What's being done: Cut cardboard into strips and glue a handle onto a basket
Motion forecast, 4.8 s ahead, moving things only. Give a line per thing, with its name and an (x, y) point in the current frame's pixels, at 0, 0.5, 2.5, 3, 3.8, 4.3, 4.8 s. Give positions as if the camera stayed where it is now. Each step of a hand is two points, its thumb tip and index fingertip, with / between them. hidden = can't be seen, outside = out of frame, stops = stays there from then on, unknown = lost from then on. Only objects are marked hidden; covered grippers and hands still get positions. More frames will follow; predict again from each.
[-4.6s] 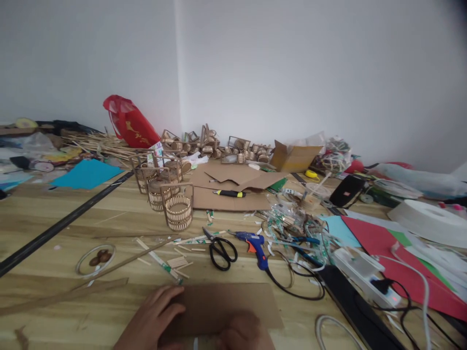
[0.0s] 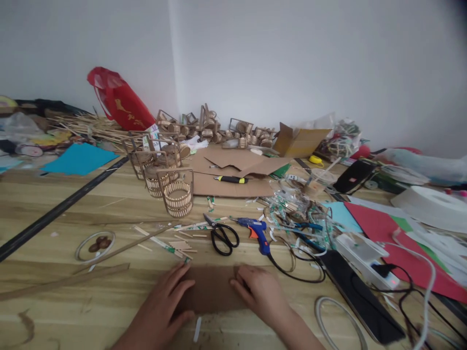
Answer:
wide cardboard strip: (220, 288) (220, 291) (220, 291) (220, 291) (220, 291) (220, 291) (225, 298)
narrow cardboard strip: hidden hidden hidden (210, 132) (227, 279) (230, 277) (227, 282)
pen: hidden hidden (210, 161) (220, 189) (251, 274) (257, 285) (276, 292)
right hand: (235, 279)/(239, 289) (253, 197)/(254, 196) (211, 175)/(212, 169) (223, 146)/(226, 145) (251, 277)/(249, 277) (230, 285)/(227, 279) (271, 294)/(258, 279)

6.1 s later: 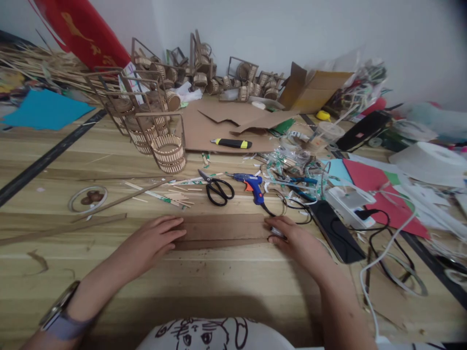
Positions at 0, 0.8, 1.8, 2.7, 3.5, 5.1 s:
left hand: (171, 240)/(185, 233) (160, 242)/(175, 236) (165, 242)/(180, 236) (164, 240)/(179, 236) (165, 241)/(180, 238) (202, 222)/(233, 231)

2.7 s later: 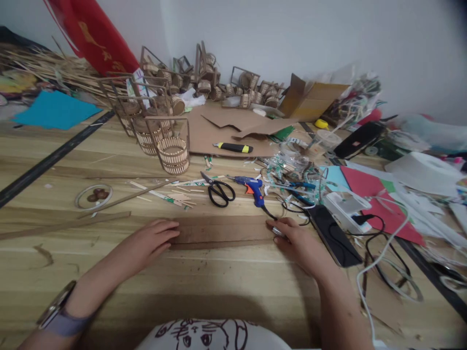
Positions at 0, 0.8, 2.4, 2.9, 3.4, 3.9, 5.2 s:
pen: (280, 233) (279, 232) (279, 231) (339, 250) (301, 251) (273, 262) (287, 274)
left hand: (166, 239)/(180, 235) (166, 240)/(181, 237) (203, 222)/(233, 232) unknown
right hand: (280, 237)/(264, 224) (279, 236)/(265, 223) (277, 235)/(263, 224) (362, 228)/(328, 230) (287, 241)/(287, 244) (243, 248)/(244, 252) (255, 252)/(252, 257)

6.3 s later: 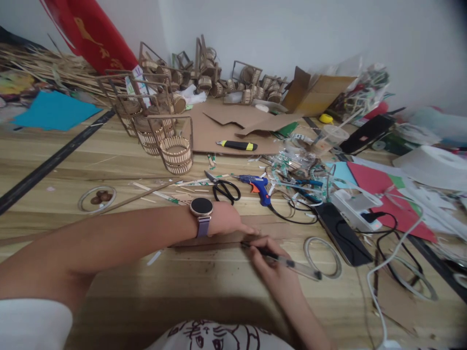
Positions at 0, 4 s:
pen: (281, 261) (247, 264)
left hand: (222, 223)/(256, 233) (198, 234)/(228, 238)
right hand: (254, 246)/(252, 252) (218, 251)/(214, 253)

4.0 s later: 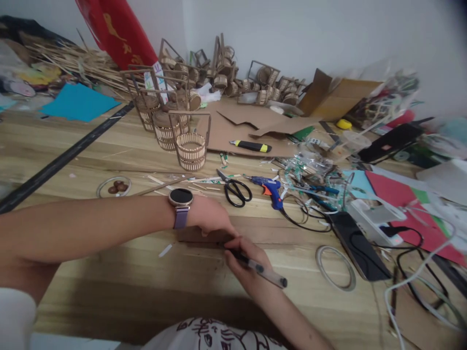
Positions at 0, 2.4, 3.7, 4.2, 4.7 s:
narrow cardboard strip: (247, 228) (262, 231) hidden (255, 227) (246, 220)
pen: (255, 266) (380, 270) (245, 198) stops
black and yellow utility knife: (252, 146) (252, 146) (248, 144) (266, 139) (301, 213)
left hand: (208, 231)/(238, 238) (256, 232)/(254, 242) unknown
right hand: (228, 250)/(225, 251) (331, 236)/(324, 232) (249, 152)/(252, 145) (266, 147)/(264, 147) (302, 211)/(293, 214)

